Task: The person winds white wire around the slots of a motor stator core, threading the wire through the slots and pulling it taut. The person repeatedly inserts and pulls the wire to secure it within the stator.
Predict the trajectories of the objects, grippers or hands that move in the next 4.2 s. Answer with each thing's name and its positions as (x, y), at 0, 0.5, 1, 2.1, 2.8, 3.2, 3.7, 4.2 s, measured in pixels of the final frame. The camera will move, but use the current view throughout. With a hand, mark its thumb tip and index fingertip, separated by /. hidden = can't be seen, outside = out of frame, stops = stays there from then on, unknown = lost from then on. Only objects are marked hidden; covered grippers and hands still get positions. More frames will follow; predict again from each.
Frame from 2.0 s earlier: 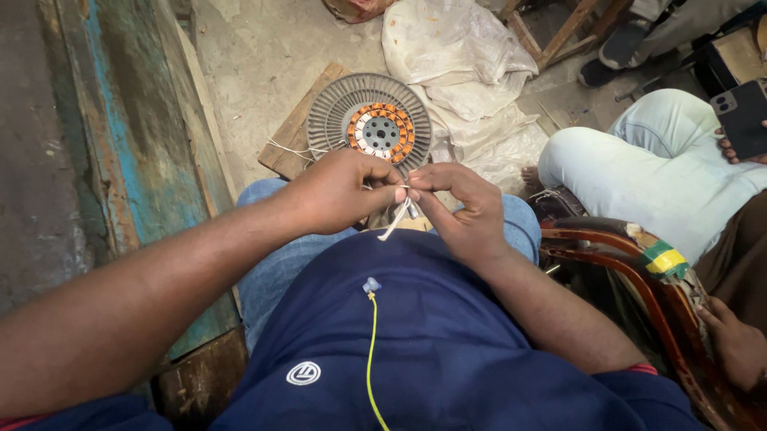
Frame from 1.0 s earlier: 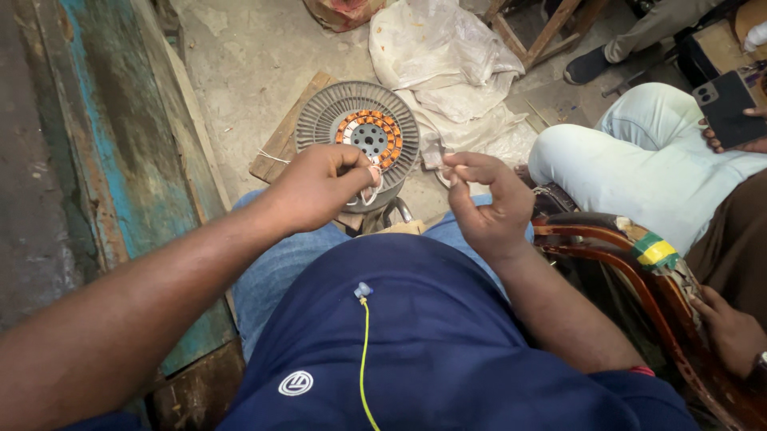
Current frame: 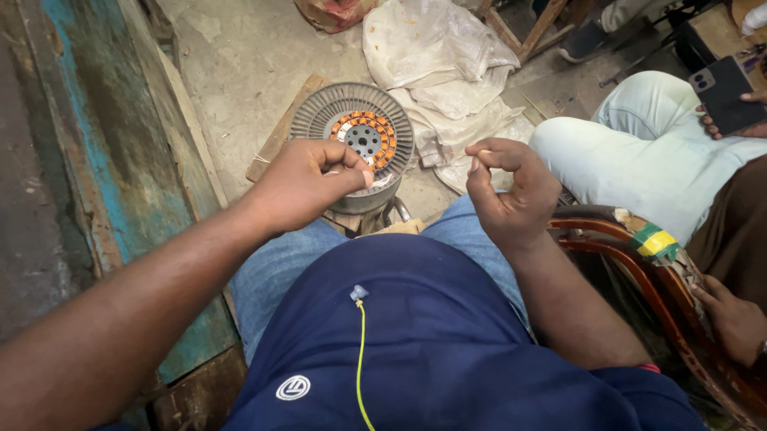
white winding wire: (376, 183) (386, 206) (385, 212) (404, 223) (396, 204) (394, 206) (378, 206) (383, 204)
left hand: (366, 178)/(365, 178) (375, 182)/(376, 175) (387, 193)/(391, 187) (406, 217)/(413, 219) (390, 201)/(397, 209) (386, 204)/(393, 211) (380, 191)/(390, 201) (372, 195)/(399, 185)
right hand: (476, 160)/(487, 157) (453, 158)/(463, 154) (434, 146)/(443, 144) (442, 125)/(451, 122) (470, 174)/(485, 125) (490, 171)/(497, 131) (420, 202)/(413, 195) (395, 220)/(383, 193)

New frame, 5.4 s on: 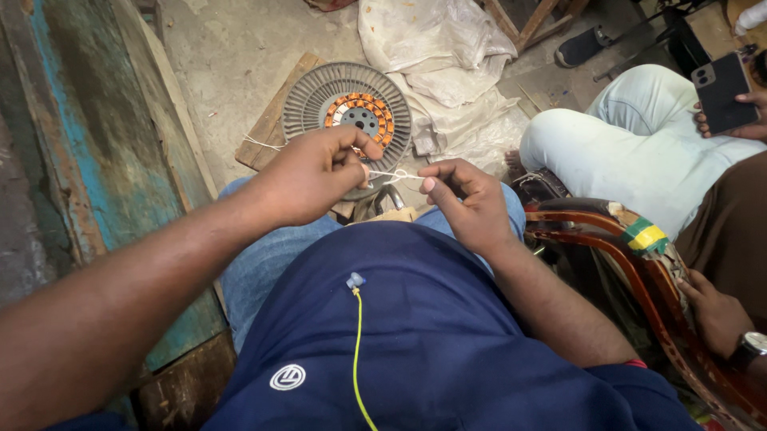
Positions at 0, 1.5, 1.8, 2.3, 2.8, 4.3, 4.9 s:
white winding wire: (393, 176) (397, 179) (396, 186) (384, 186) (382, 188) (385, 190) (383, 198)
left hand: (363, 176)/(374, 159) (393, 198)/(391, 167) (387, 202)/(386, 172) (372, 193)/(375, 171) (367, 192)/(373, 170) (364, 185)/(367, 170) (378, 191)/(381, 181)
right hand: (428, 185)/(424, 176) (422, 172)/(412, 166) (425, 174)/(416, 167) (418, 189)/(417, 181) (403, 205)/(405, 195) (417, 204)/(422, 199) (386, 220)/(384, 186)

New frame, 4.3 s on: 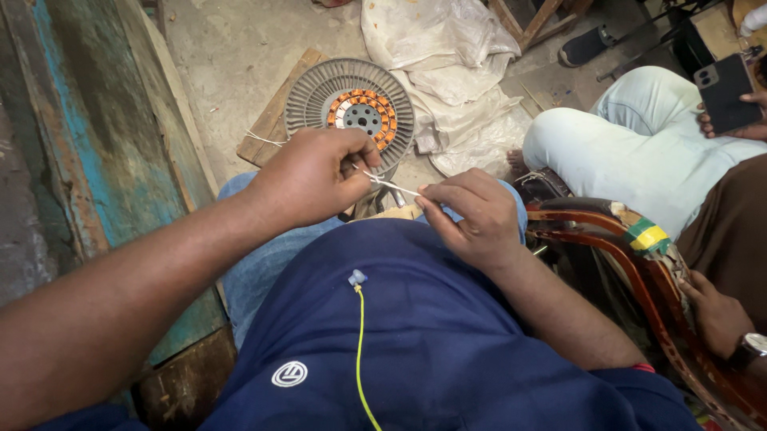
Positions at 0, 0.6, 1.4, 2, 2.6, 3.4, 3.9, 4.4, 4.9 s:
left hand: (367, 180)/(370, 164) (381, 186)/(385, 175) (383, 189)/(387, 163) (381, 192)/(384, 171) (379, 189)/(380, 174) (374, 186)/(383, 172) (372, 187)/(376, 174) (364, 187)/(374, 181) (376, 188)/(366, 181)
right hand: (421, 199)/(426, 194) (390, 215)/(388, 181) (399, 190)/(395, 189) (397, 194)/(394, 192) (392, 208)/(393, 185) (395, 202)/(393, 185) (397, 201)/(393, 183) (402, 199)/(403, 179) (421, 197)/(425, 191)

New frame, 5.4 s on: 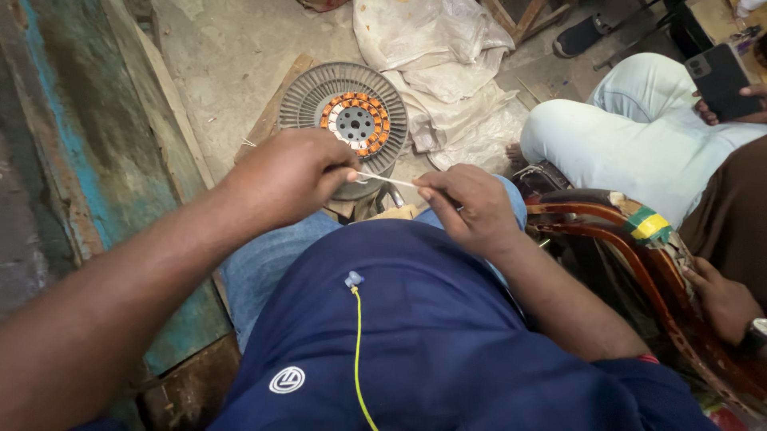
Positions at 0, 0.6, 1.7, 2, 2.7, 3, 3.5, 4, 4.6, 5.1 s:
white winding wire: (381, 178) (377, 173) (432, 166) (415, 154) (400, 125) (390, 132) (295, 172) (290, 179) (313, 181) (358, 184)
left hand: (355, 178)/(351, 170) (349, 174)/(345, 162) (358, 175)/(302, 177) (338, 162)/(295, 167) (272, 132)/(259, 129) (274, 140)/(263, 140) (394, 235)/(416, 200) (420, 229)/(426, 244) (430, 213)/(427, 212) (430, 219)/(424, 221)
right hand: (424, 192)/(424, 184) (466, 182)/(465, 174) (643, 157)/(648, 162) (635, 143)/(641, 156) (753, 164)/(749, 139) (742, 153)/(735, 129) (435, 215)/(447, 204) (430, 244)/(434, 207) (538, 168)/(542, 175) (632, 166)/(626, 169)

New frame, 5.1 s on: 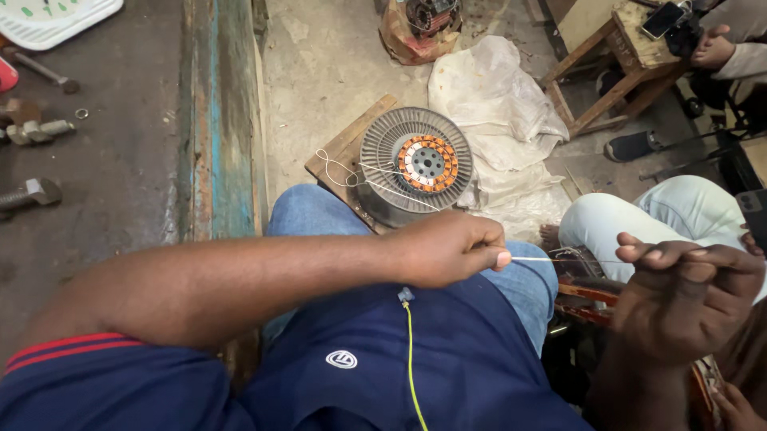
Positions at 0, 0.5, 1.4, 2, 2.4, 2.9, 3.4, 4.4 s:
white winding wire: (437, 213) (494, 262) (427, 225) (458, 240) (458, 239) (466, 225) (454, 229) (414, 228)
left hand: (507, 261)/(494, 262) (496, 269)/(483, 271) (429, 186)/(436, 146) (459, 236)/(452, 226) (452, 228)/(452, 220) (453, 231)/(447, 217) (447, 221)/(448, 211) (455, 157)/(441, 154)
right hand: (696, 267)/(689, 267) (755, 260)/(751, 256) (735, 265)/(741, 256) (457, 239)/(474, 231) (462, 235)/(469, 229) (472, 233)/(478, 228) (483, 239)/(488, 228) (532, 291)/(592, 261)

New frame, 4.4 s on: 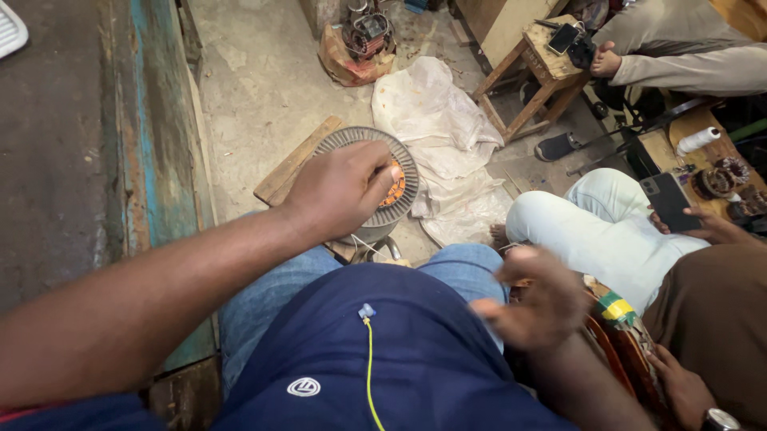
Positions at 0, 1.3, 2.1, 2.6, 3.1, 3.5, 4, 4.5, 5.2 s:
white winding wire: (366, 245) (421, 290) (407, 262) (411, 267) (405, 270) (401, 279) (397, 278) stops
left hand: (396, 174)/(383, 172) (411, 238)/(399, 234) (362, 184)/(357, 181) (357, 201)/(367, 193) (365, 211)/(362, 210) (374, 211)/(377, 207) (358, 218)/(358, 219) (395, 214)/(388, 216) (339, 271)/(330, 275)
right hand: (480, 292)/(525, 257) (463, 244)/(464, 246) (471, 267)/(474, 263) (467, 265)/(471, 263) stops

